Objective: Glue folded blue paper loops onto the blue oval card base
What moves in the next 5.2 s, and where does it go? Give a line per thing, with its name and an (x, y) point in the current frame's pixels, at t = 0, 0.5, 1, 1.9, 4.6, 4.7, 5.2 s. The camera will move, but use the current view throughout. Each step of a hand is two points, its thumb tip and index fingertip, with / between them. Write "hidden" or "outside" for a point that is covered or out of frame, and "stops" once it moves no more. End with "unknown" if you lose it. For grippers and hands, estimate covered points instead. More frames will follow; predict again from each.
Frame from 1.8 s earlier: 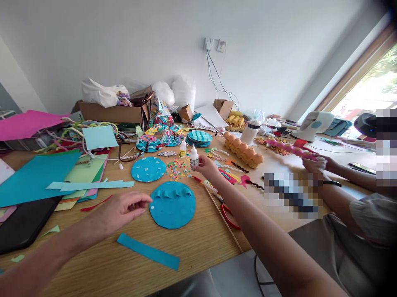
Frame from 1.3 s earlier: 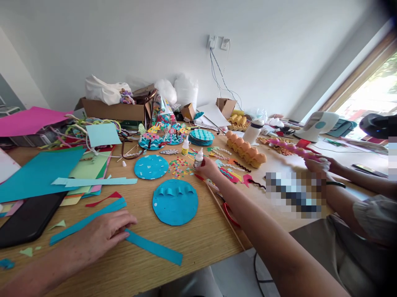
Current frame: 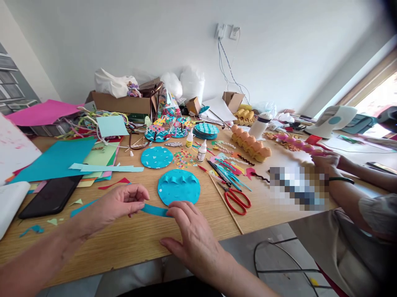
yellow-label glue bottle: (189, 139) (189, 139) (189, 139) (189, 139) (190, 137) (188, 140) (173, 165)
short blue paper strip: (159, 211) (174, 190) (170, 187) (166, 187) (168, 216) stops
left hand: (147, 204)/(147, 203) (162, 191)/(160, 189) (144, 193)/(156, 190) (147, 185)/(150, 176) (143, 192)/(152, 182) (141, 190)/(150, 182) (170, 176)/(174, 161)
right hand: (162, 239)/(164, 218) (187, 192)/(181, 195) (180, 182)/(179, 185) (177, 183)/(175, 188) (185, 140)/(187, 139) unknown

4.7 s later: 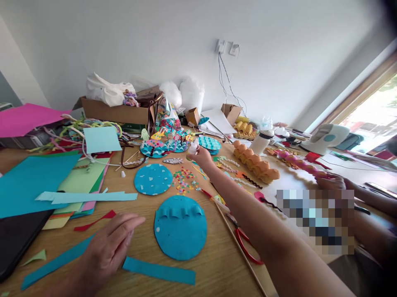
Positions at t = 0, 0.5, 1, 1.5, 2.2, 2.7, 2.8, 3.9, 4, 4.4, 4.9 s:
yellow-label glue bottle: (191, 160) (185, 227) (198, 252) (266, 243) (215, 241) (203, 231) (206, 229) (188, 227) (188, 227) (185, 225) (183, 223)
left hand: (132, 234)/(145, 220) (177, 238)/(180, 201) (201, 231)/(197, 211) (163, 264)/(178, 264) (157, 276)/(172, 264) (163, 272)/(174, 255) (165, 271)/(175, 255) (168, 269)/(175, 254) stops

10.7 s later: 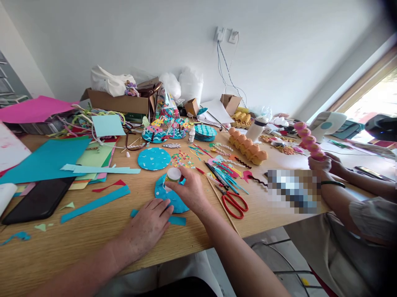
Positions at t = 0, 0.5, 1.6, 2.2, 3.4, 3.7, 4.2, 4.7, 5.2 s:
yellow-label glue bottle: (172, 177) (169, 179) (173, 178) (172, 178) (185, 178) (185, 178) (185, 178) (184, 178) (182, 180)
right hand: (165, 183)/(173, 181) (163, 182)/(171, 183) (164, 184)/(173, 182) (164, 184)/(174, 182) (178, 183)/(187, 183) stops

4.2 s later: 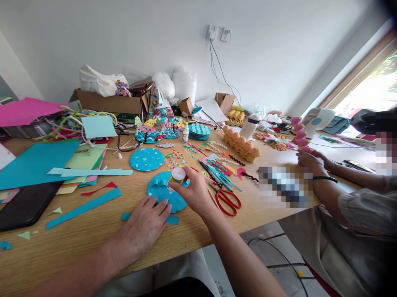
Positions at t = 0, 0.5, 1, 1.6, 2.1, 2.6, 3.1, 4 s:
yellow-label glue bottle: (177, 177) (176, 177) (174, 179) (174, 179) (178, 178) (176, 179) (173, 180) (188, 173)
right hand: (169, 183)/(179, 182) (168, 182)/(178, 182) (167, 183)/(178, 183) (167, 183)/(177, 184) (169, 182)/(178, 182) (168, 183)/(179, 183) (167, 182)/(177, 184) (180, 176)/(187, 176)

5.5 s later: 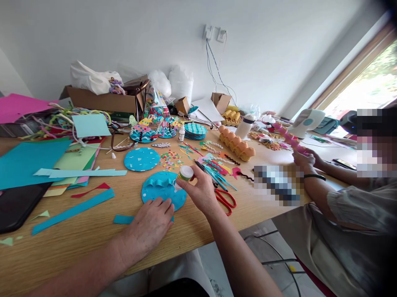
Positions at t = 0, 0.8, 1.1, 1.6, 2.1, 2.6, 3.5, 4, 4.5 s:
yellow-label glue bottle: (184, 176) (181, 177) (181, 177) (183, 176) (198, 173) (201, 175) (202, 176) (199, 156) (197, 156)
left hand: (169, 218)/(173, 209) (168, 217)/(173, 208) (168, 218)/(173, 208) (169, 218)/(173, 208) (167, 220)/(173, 209) (166, 234)/(178, 227) (158, 223)/(170, 202) unknown
right hand: (177, 179)/(185, 179) (173, 181)/(181, 180) (173, 181)/(181, 181) (175, 179)/(183, 179) (203, 170)/(204, 170) (205, 176)/(208, 174) (192, 189)/(198, 177) (194, 166)/(196, 161) (192, 165)/(195, 161)

